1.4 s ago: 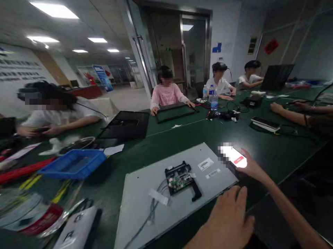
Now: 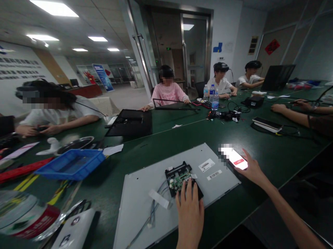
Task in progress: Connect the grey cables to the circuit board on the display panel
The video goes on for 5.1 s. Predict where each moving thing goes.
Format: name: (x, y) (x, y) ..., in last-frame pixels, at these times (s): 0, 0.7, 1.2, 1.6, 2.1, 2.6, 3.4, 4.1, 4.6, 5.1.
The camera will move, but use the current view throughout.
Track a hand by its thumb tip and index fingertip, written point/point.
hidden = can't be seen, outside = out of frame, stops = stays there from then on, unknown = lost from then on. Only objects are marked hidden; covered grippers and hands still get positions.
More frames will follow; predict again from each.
long white tape strip: (159, 199) (159, 199) (159, 199) (159, 199) (159, 199) hidden hidden (147, 198) (143, 194) (143, 197)
small white tape piece: hidden hidden hidden hidden hidden (192, 174) (198, 172) hidden hidden (209, 181)
left hand: (197, 199)/(197, 183) (195, 200)/(196, 184) (194, 200)/(195, 184) (194, 199)/(195, 183) (177, 198)/(177, 184) (163, 204)/(162, 188) (151, 207)/(155, 189) (146, 205)/(146, 190) (142, 206)/(148, 195) (144, 204)/(143, 191)
right hand: (237, 167)/(243, 149) (238, 170)/(245, 150) (237, 169)/(243, 149) (242, 164)/(243, 152) (204, 182)/(196, 171) (196, 177)/(191, 176) (203, 173)/(198, 172) (186, 169)/(180, 165) (172, 170)/(169, 169) (196, 161)/(190, 159)

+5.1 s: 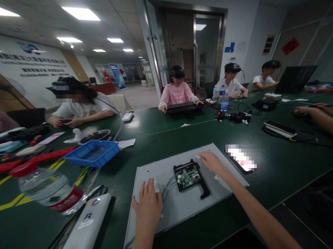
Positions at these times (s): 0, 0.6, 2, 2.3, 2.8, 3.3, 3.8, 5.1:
small white tape piece: (216, 178) (216, 178) (216, 178) (216, 178) (216, 178) hidden hidden (204, 172)
left hand: (155, 192)/(154, 181) (186, 184)/(178, 162) (82, 235)/(90, 215) (145, 185)/(148, 173) (184, 193)/(180, 162) (183, 191)/(179, 161) (182, 192)/(179, 162) (199, 189)/(201, 171)
right hand: (204, 158)/(198, 156) (215, 169)/(209, 165) (200, 161)/(197, 158) (199, 160)/(197, 161) (200, 160)/(198, 159) (194, 160)/(192, 162) (191, 164)/(190, 166) (207, 169)/(205, 169)

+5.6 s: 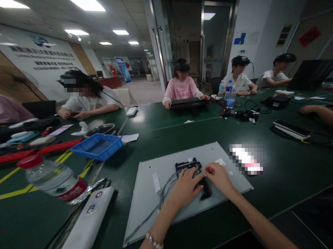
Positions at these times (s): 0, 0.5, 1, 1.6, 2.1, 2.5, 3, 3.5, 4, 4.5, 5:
long white tape strip: (157, 182) (157, 182) (157, 182) (158, 182) (158, 183) (158, 183) (160, 185) (166, 187) (166, 189) (168, 192) (169, 193)
left hand: (201, 188)/(205, 176) (201, 187)/(205, 176) (180, 170)/(181, 159) (155, 177)/(159, 167) (155, 176)/(158, 175) (154, 175)/(155, 174) (156, 176)/(156, 177) (160, 179)/(160, 181) (160, 186)/(159, 177) (166, 194)/(166, 186) (168, 192)/(167, 186)
right hand: (207, 171)/(205, 172) (207, 174)/(204, 175) (210, 171)/(206, 169) (208, 174)/(202, 171) (208, 173)/(206, 173) (206, 172)/(203, 174) (206, 173)/(202, 173) (197, 184)/(189, 181) (174, 215)/(168, 203) (175, 230)/(171, 207) (176, 231)/(171, 211)

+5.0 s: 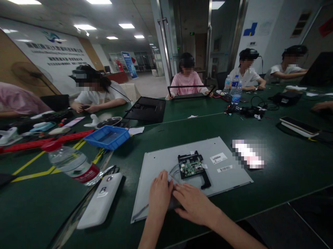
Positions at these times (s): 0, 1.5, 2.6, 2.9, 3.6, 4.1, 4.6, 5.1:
long white tape strip: (171, 180) (160, 169) (160, 166) stops
small white tape piece: (205, 166) (218, 169) stops
left hand: (170, 180)/(169, 174) (158, 180)/(162, 176) (163, 177)/(162, 171) (176, 168)/(170, 154) (183, 181)/(181, 152) (184, 181)/(181, 153) unknown
right hand: (176, 213)/(172, 195) (220, 164)/(213, 160) (209, 150)/(205, 150) (207, 150)/(203, 149) (201, 176)/(195, 151) (206, 153)/(203, 149) (202, 149)/(201, 150) (186, 154)/(185, 156)

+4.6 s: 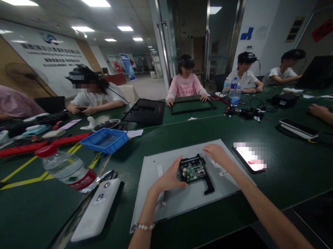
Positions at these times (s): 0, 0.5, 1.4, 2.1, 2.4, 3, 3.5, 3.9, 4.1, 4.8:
small white tape piece: (221, 174) (221, 174) (221, 174) (216, 164) (209, 169) (209, 169) (209, 169) (207, 169) (207, 169) (210, 171)
right hand: (204, 152)/(202, 153) (187, 158)/(187, 159) (208, 156)/(204, 153) (218, 163)/(215, 162) (212, 167)/(209, 167) (211, 167)/(207, 166) (210, 167)/(207, 166) (210, 171)/(207, 170) (210, 170)/(206, 170) (215, 170)/(211, 170)

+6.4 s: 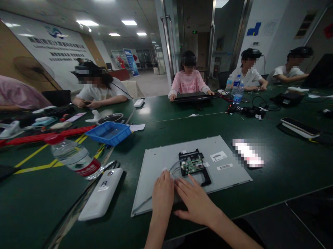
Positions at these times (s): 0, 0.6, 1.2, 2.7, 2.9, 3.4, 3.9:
long white tape strip: (171, 176) (167, 170) (159, 155) (162, 160) stops
small white tape piece: (206, 165) (206, 164) (219, 168) stops
left hand: (170, 181)/(170, 172) (176, 181)/(173, 173) (162, 168)/(164, 162) (169, 169)/(168, 162) (168, 170)/(168, 160) (169, 167)/(167, 157) (186, 155)/(183, 143)
right hand: (175, 214)/(174, 186) (212, 169)/(207, 162) (220, 161)/(215, 158) (210, 148)/(206, 147) (218, 150)/(212, 146) (220, 161)/(216, 155) (206, 149)/(204, 145)

